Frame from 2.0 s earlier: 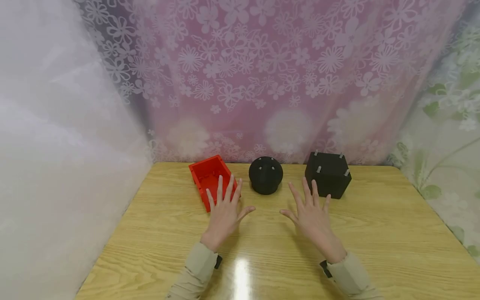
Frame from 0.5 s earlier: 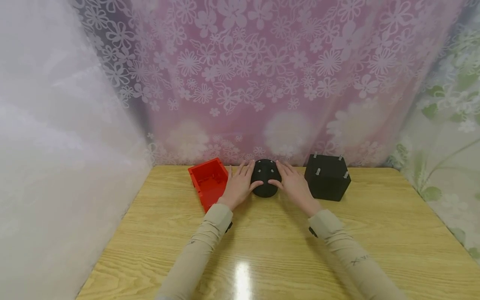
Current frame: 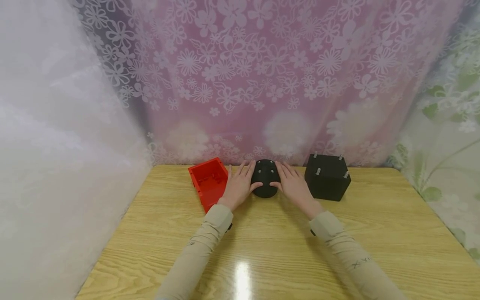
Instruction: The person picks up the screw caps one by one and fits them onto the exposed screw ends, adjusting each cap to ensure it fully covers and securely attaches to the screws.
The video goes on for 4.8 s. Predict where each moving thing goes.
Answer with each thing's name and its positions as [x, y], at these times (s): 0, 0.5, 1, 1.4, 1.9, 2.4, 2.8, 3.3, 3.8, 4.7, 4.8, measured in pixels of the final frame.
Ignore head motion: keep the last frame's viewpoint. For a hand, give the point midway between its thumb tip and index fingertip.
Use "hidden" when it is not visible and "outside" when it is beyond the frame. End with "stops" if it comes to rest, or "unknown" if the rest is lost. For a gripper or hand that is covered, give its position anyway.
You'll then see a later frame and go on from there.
round black base with screws: [265, 178] [265, 181] [266, 182] [267, 185] [268, 189] [268, 192] [268, 195] [268, 199] [269, 202] [269, 209] [269, 210]
right hand: [278, 173] [278, 175] [279, 178] [280, 181] [281, 185] [281, 188] [282, 190] [282, 195] [283, 198] [283, 204] [283, 205]

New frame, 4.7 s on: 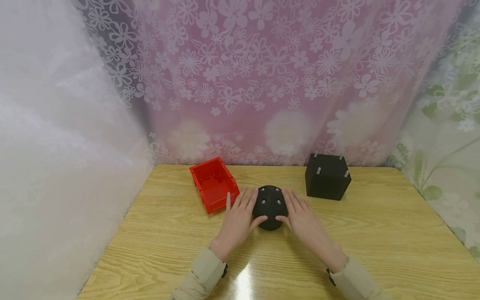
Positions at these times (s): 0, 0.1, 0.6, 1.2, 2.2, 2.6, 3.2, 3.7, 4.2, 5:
left hand: [267, 203] [267, 203] [267, 205] [267, 205] [230, 166] [226, 171] [223, 176] [224, 178] [227, 179] [233, 177]

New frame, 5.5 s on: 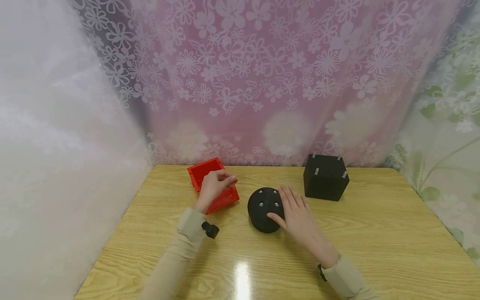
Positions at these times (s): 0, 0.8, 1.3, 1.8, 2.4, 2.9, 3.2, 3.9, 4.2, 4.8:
small red screw cap: [235, 181] [255, 187] [261, 190] stops
left hand: [241, 178] [260, 181] [264, 185] [266, 186] [267, 187] [260, 179] [251, 171] [225, 158] [221, 162] [223, 174]

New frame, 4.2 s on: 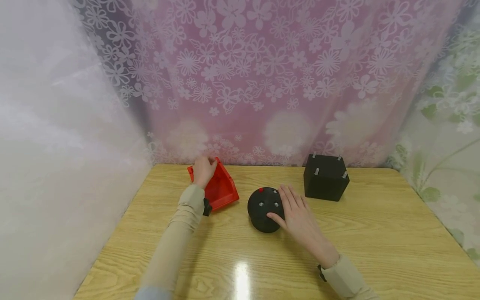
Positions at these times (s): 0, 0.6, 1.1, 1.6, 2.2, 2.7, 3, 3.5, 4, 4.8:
small red screw cap: hidden hidden hidden hidden hidden hidden hidden [240, 178] [255, 177] [274, 184]
left hand: [221, 162] [223, 174] [220, 177] [220, 176] [222, 171] [227, 171] [233, 173] [245, 174] [260, 173] [280, 180]

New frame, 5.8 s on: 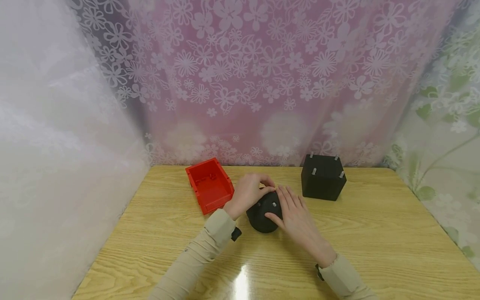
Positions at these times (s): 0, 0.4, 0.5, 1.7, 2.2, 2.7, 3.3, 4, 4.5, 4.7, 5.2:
left hand: [279, 188] [279, 188] [280, 188] [248, 161] [229, 156] [218, 166] [218, 175] [218, 176] [220, 175] stops

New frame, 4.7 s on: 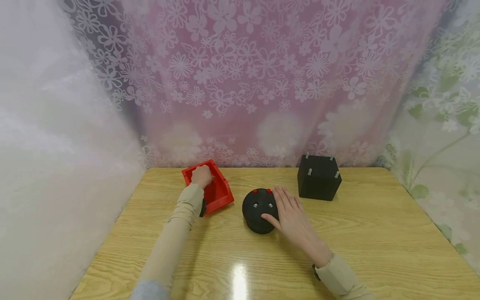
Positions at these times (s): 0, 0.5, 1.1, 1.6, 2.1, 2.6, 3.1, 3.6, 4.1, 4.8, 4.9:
small red screw cap: hidden hidden hidden hidden hidden [235, 191] [239, 192] [242, 192] [245, 194] [249, 195] [249, 195]
left hand: [217, 178] [219, 180] [222, 178] [225, 178] [232, 183] [241, 187] [244, 187] [246, 188] [250, 190] stops

